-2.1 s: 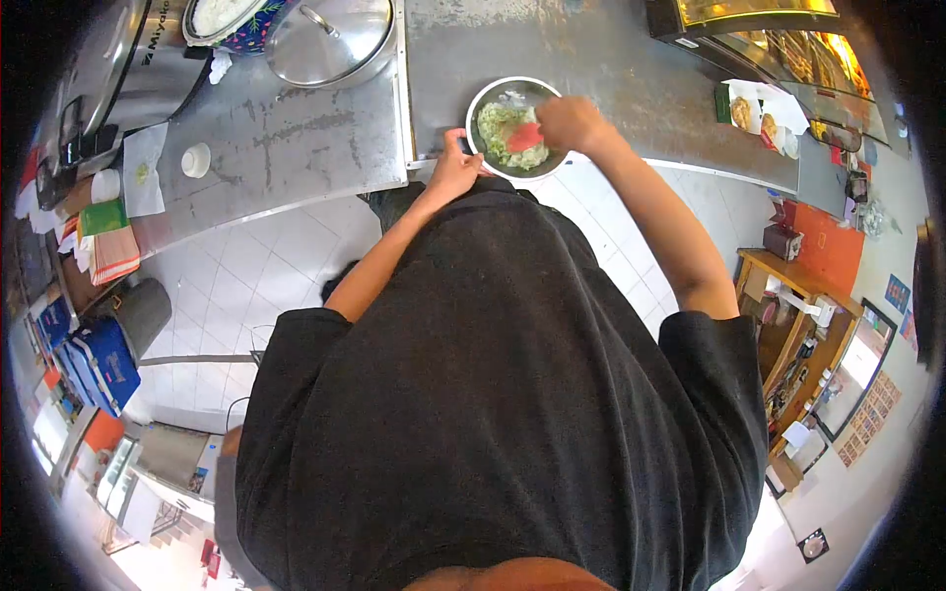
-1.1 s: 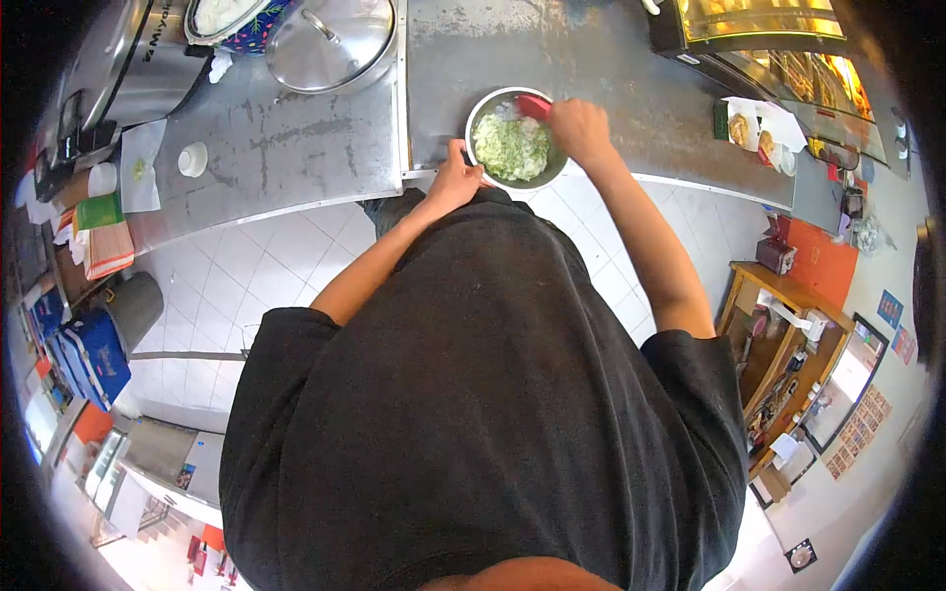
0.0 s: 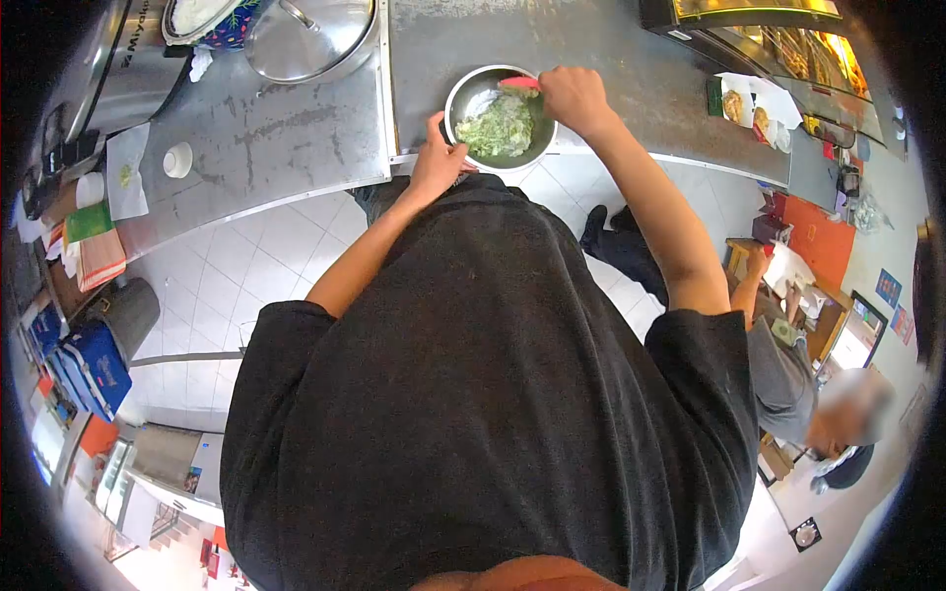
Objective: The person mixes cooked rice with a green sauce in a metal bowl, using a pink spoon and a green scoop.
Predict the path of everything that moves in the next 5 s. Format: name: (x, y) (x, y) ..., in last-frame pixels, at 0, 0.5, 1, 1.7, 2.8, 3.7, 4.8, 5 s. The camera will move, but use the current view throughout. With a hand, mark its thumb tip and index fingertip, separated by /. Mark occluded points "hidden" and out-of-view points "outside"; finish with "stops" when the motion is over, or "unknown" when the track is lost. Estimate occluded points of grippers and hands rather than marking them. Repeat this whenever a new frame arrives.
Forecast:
pink spoon: (525, 83) (505, 139) (520, 117) (523, 98) (485, 131) (504, 144) (523, 119) (494, 118)
left hand: (462, 144)/(442, 118) (463, 148)/(446, 125) (470, 149)/(454, 133) (475, 156)/(454, 128) (470, 149)/(450, 118) stops
right hand: (548, 101)/(555, 96) (507, 133)/(506, 146) (547, 126)/(546, 145) (539, 116)/(545, 114) (510, 130)/(512, 122) (508, 136)/(511, 142) (550, 114)/(551, 115) (510, 132)/(517, 129)

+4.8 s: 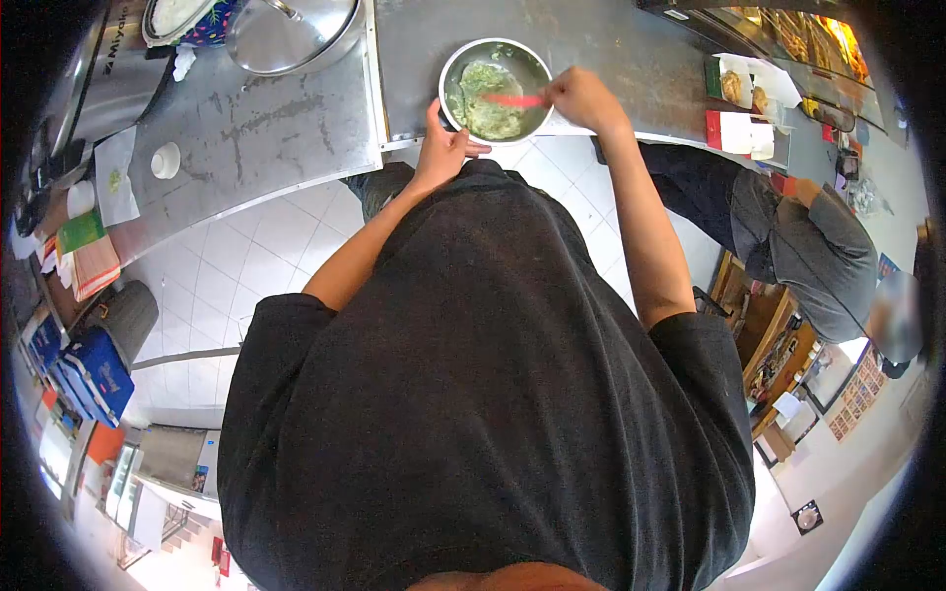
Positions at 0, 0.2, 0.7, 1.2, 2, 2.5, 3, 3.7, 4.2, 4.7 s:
pink spoon: (516, 100) (486, 101) (474, 105) (537, 98) (528, 107) (504, 121) (500, 115) (511, 111) (528, 90) (534, 128)
right hand: (544, 95)/(545, 96) (503, 114)/(510, 111) (499, 106)/(500, 103) (548, 90)/(555, 88) (545, 123)/(526, 123) (527, 138)/(528, 135) (511, 124)/(519, 120) (534, 100)/(532, 99) (545, 88)/(558, 85) (549, 120)/(541, 115)

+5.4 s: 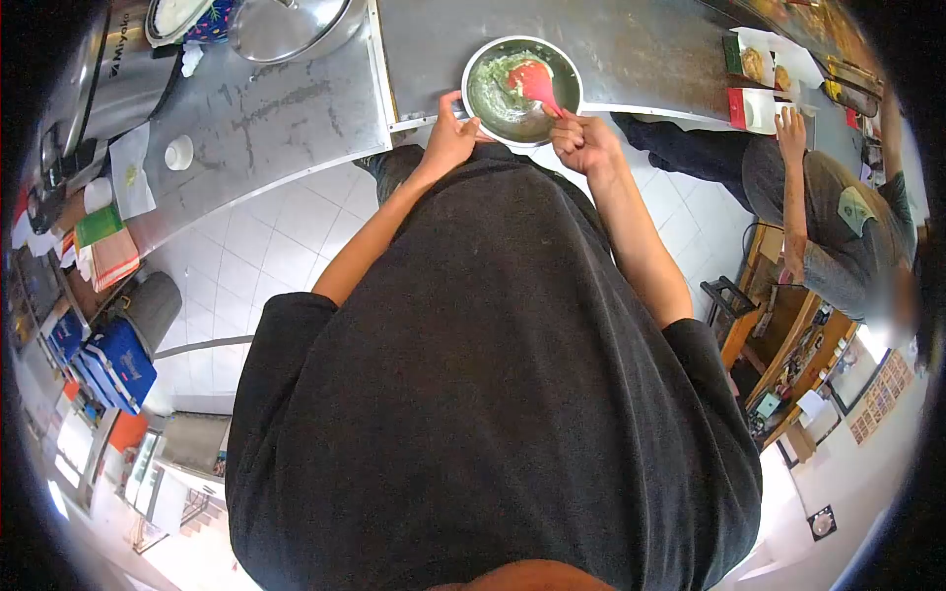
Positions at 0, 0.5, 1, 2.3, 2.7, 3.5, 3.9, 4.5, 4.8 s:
metal bowl: (522, 90) (517, 81) (516, 78) (529, 81) (531, 84) (525, 83) (502, 74) (483, 67) (481, 67)
pink spoon: (540, 90) (556, 64) (541, 92) (527, 52) (542, 60) (571, 81) (575, 83) (539, 61) (521, 52)
left hand: (475, 118)/(461, 94) (477, 114)/(465, 100) (478, 110)/(465, 96) (486, 104)/(476, 97) (486, 106)/(474, 98) (480, 106)/(470, 99) (460, 103)/(451, 97) (438, 98)/(431, 92) (430, 106)/(430, 95)
right hand: (562, 110)/(544, 106) (585, 81)/(584, 84) (570, 94)/(573, 99) (546, 49)/(555, 49) (559, 56)/(564, 55) (597, 86)/(602, 84) (597, 98)/(603, 94) (560, 77)/(567, 70) (544, 64)/(548, 64)

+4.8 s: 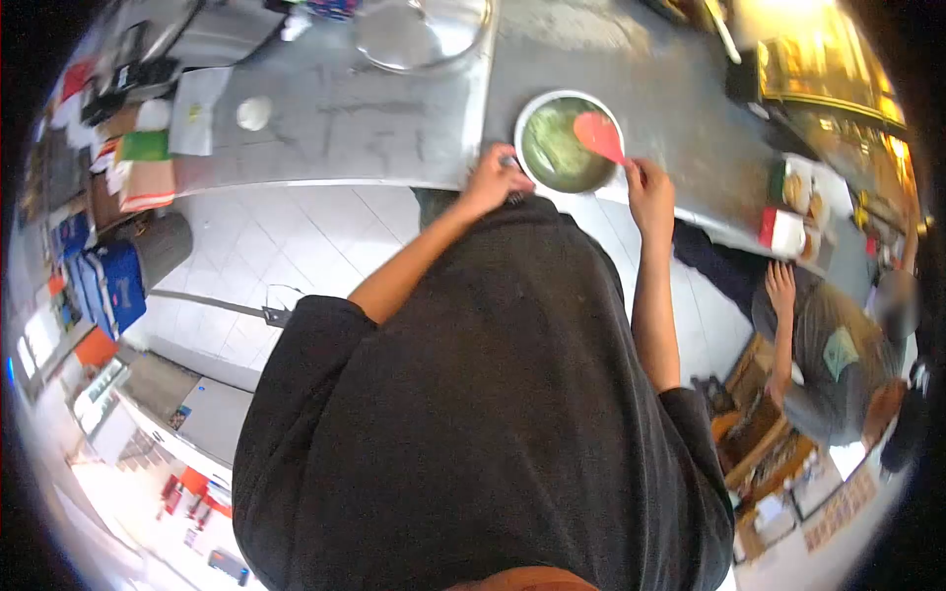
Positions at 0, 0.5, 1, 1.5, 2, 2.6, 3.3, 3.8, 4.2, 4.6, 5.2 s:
pink spoon: (605, 140) (580, 135) stops
left hand: (515, 165)/(517, 154) (430, 143)/(436, 134) outside outside outside outside outside outside outside outside outside
right hand: (626, 164)/(629, 163) (613, 142)/(624, 127) outside outside (655, 18)/(641, 19) outside outside outside outside outside outside

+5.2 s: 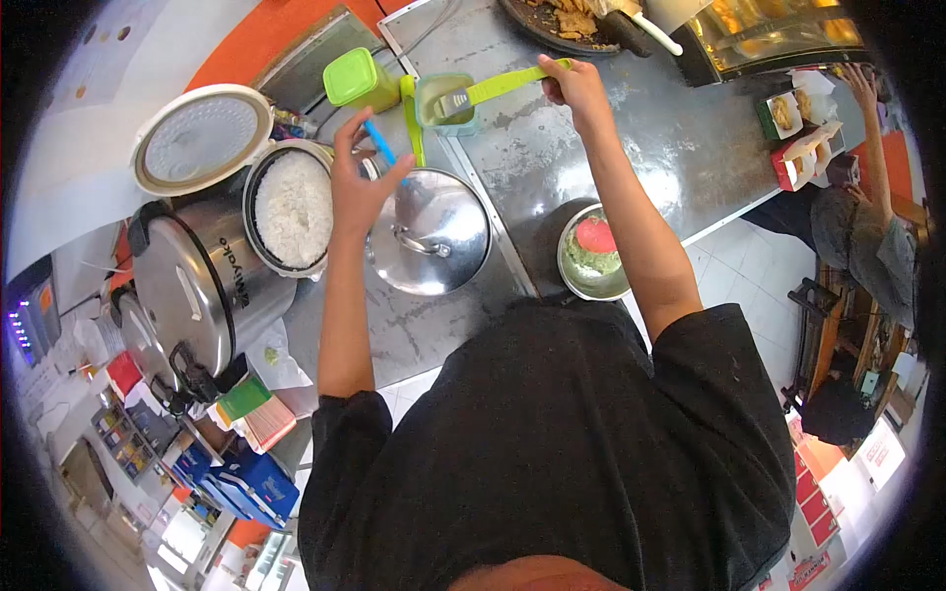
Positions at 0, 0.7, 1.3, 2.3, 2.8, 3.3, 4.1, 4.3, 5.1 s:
pink spoon: (599, 236) (599, 236) (599, 236) (598, 234) (551, 285) (546, 295) (555, 293) (565, 291) (601, 250)
long green scoop: (498, 86) (650, 247) (680, 267) (713, 230) (658, 240) (677, 242) (676, 258) (672, 265) (684, 273)
blue container lid: (378, 142) (377, 345) (539, 310) (557, 298) stops
left hand: (414, 160)/(372, 113) (397, 344)/(357, 312) (549, 319)/(532, 284) (644, 261)/(656, 250) (565, 326)/(563, 322) (556, 334)/(553, 331) (567, 332)/(562, 330) (578, 332)/(577, 329) (631, 297)/(646, 292)
right hand: (539, 58)/(541, 77) (691, 255)/(682, 264) (721, 275)/(712, 283) (753, 232)/(746, 243) (690, 227)/(683, 237) (703, 234)/(698, 242) (697, 248)/(695, 244) (690, 257)/(691, 251) (696, 286)/(701, 281)

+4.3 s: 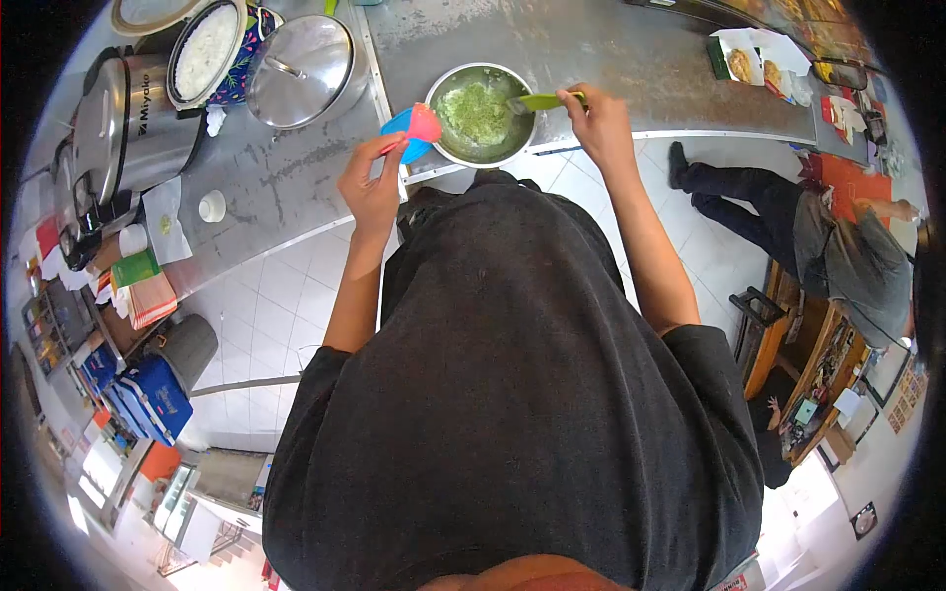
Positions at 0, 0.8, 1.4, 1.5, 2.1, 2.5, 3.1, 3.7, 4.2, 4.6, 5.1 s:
pink spoon: (417, 129) (476, 107) (485, 111) (485, 111) (485, 111) (485, 111) (485, 111) (485, 111) (484, 111) (509, 95) (499, 123)
long green scoop: (544, 102) (555, 105) (525, 24) outside outside outside outside outside hidden hidden hidden
blue container lid: (406, 137) (406, 137) (397, 127) (402, 131) (353, 121) outside outside outside hidden hidden hidden
left hand: (403, 145)/(400, 137) (493, 142)/(513, 139) (410, 150)/(404, 115) (410, 156)/(400, 115) (359, 146)/(357, 100) outside outside (290, 1)/outside (388, 148)/(389, 133) (440, 132)/(428, 111) (471, 157)/(454, 136)
right hand: (567, 91)/(572, 93) (573, 124)/(581, 121) (583, 39)/(569, 51) outside/(520, 4) outside outside outside outside (484, 137)/(506, 136) (524, 116)/(526, 116) (516, 136)/(520, 134)

